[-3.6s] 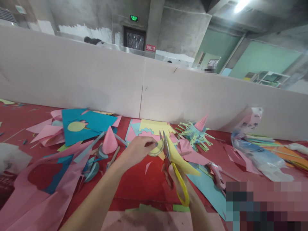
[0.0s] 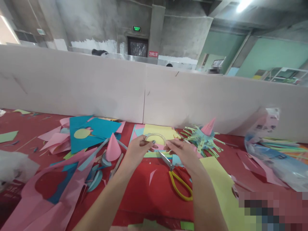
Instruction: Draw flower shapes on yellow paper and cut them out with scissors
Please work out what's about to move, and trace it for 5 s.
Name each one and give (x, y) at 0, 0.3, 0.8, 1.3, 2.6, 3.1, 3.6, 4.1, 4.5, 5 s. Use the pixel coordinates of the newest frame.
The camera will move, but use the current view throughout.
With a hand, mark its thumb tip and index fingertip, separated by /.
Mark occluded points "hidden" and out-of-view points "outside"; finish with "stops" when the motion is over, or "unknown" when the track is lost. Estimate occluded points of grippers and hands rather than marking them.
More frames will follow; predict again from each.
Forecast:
yellow paper circle: (155, 142) (156, 142) (161, 142) (162, 144) (159, 139) (159, 140) (160, 149) (151, 172) (152, 175) (152, 175)
pink paper cone: (114, 149) (114, 149) (114, 149) (114, 149) (114, 149) (114, 149) (118, 146) (123, 144) (151, 163) (150, 170)
left hand: (154, 141)/(152, 143) (155, 142)/(154, 143) (158, 148)/(158, 135) (158, 145)/(157, 142) (154, 139)/(154, 141) (152, 142)/(152, 138) (119, 130)/(113, 121) (122, 129)/(123, 126) (153, 147)/(154, 147) (159, 155)/(161, 155)
right hand: (167, 141)/(164, 146) (170, 140)/(164, 144) (170, 144)/(168, 145) (172, 145)/(171, 147) (167, 140)/(166, 142) (166, 140)/(165, 141) (166, 148)/(165, 149) (157, 167)/(155, 168) (164, 163)/(165, 167) (164, 163)/(163, 165)

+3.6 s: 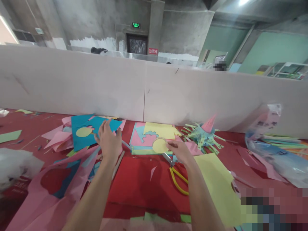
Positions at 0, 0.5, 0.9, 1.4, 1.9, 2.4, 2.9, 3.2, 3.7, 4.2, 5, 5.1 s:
yellow paper circle: (160, 146) (152, 169) (153, 171) (153, 171) hidden hidden hidden hidden hidden hidden hidden hidden
pink paper cone: (120, 143) (124, 141) (151, 159) (151, 166) (153, 166) (154, 166) (157, 167) (157, 169) (153, 166) stops
left hand: (120, 128)/(114, 119) (122, 127)/(124, 125) (153, 144)/(154, 144) (160, 152)/(161, 152) (159, 149)/(161, 151) (159, 148)/(162, 150) (163, 149)/(164, 150) (163, 154)/(165, 145) (158, 154)/(161, 152) (158, 151)/(160, 146) (159, 155)/(162, 150) (159, 156)/(162, 151)
right hand: (167, 145)/(165, 146) (157, 163)/(156, 165) (165, 160)/(165, 163) (165, 160)/(164, 161) (164, 159)/(165, 164) (165, 160)/(166, 165) (165, 160)/(166, 165) (164, 160)/(165, 165) (164, 160)/(162, 164) (164, 162)/(161, 166) (166, 160)/(164, 164) (166, 160)/(164, 165)

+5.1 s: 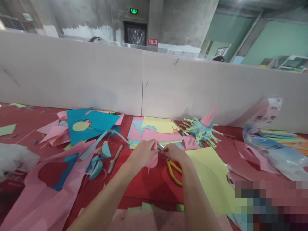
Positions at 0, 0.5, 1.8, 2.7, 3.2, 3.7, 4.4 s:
yellow paper circle: hidden hidden (151, 158) (151, 136) (121, 131) stops
pink paper cone: (152, 159) (152, 160) (116, 144) stops
left hand: (157, 150)/(159, 144) (158, 151)/(159, 142) (116, 131)/(112, 123) (145, 138)/(150, 137) (148, 138)/(143, 129) (156, 150)/(159, 148) (157, 151)/(156, 156)
right hand: (163, 154)/(161, 158) (163, 154)/(162, 158) (156, 156)/(154, 152) (161, 137)/(162, 139) (171, 133)/(172, 134) (181, 136)/(179, 138) (172, 151)/(170, 151)

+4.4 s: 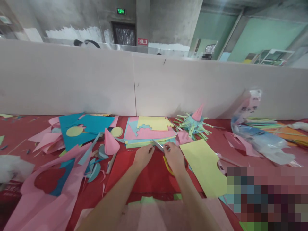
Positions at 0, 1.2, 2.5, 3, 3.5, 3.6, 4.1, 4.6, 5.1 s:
yellow paper sheet with round notch: (203, 167) (154, 164) (134, 144) (146, 156) (152, 159) (152, 159) (151, 155) stops
yellow paper flower cutout: (169, 123) (169, 123) (169, 123) (169, 123) (169, 123) (169, 123) (169, 123) (168, 122) (162, 131)
left hand: (153, 148)/(152, 152) (139, 166)/(141, 163) (124, 159)/(124, 158) (132, 163)/(133, 167) (130, 161)/(126, 150) (136, 165)/(134, 151) (145, 175)/(150, 162) (144, 175)/(150, 162) (142, 161)/(146, 157)
right hand: (167, 146)/(165, 146) (148, 181)/(142, 181) (171, 162)/(166, 158) (177, 158)/(177, 157) (175, 158)/(176, 154) (175, 159)/(176, 154) (171, 133)/(168, 130) (170, 127)/(169, 125) (169, 138)/(165, 137)

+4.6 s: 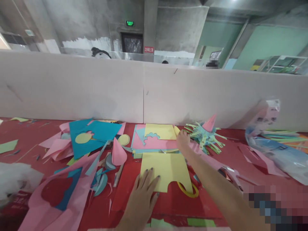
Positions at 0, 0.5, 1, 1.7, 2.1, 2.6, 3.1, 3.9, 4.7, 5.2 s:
yellow-handled scissors: (185, 188) (185, 188) (185, 188) (185, 188) (185, 188) (186, 184) (191, 165) (191, 160) (182, 166) (176, 169)
yellow paper flower cutout: (177, 132) (173, 142) (162, 162) (163, 161) (162, 161) (163, 162) (163, 162) (157, 155) (161, 133) (159, 134)
left hand: (154, 191)/(160, 177) (152, 176)/(156, 171) (161, 162)/(160, 170) (159, 160)/(158, 166) (163, 163)/(163, 168) (162, 163)/(162, 169) (162, 164)/(161, 170) (160, 156)/(161, 160) (165, 137)/(167, 142) (165, 137)/(168, 141)
right hand: (180, 137)/(178, 134) (181, 151)/(176, 149) (174, 162)/(171, 157) (170, 165)/(170, 158) (188, 173)/(187, 171) (183, 178)/(187, 175) (188, 172)/(188, 163) (184, 158)/(180, 163) (173, 166)/(171, 166) (170, 169)/(170, 174)

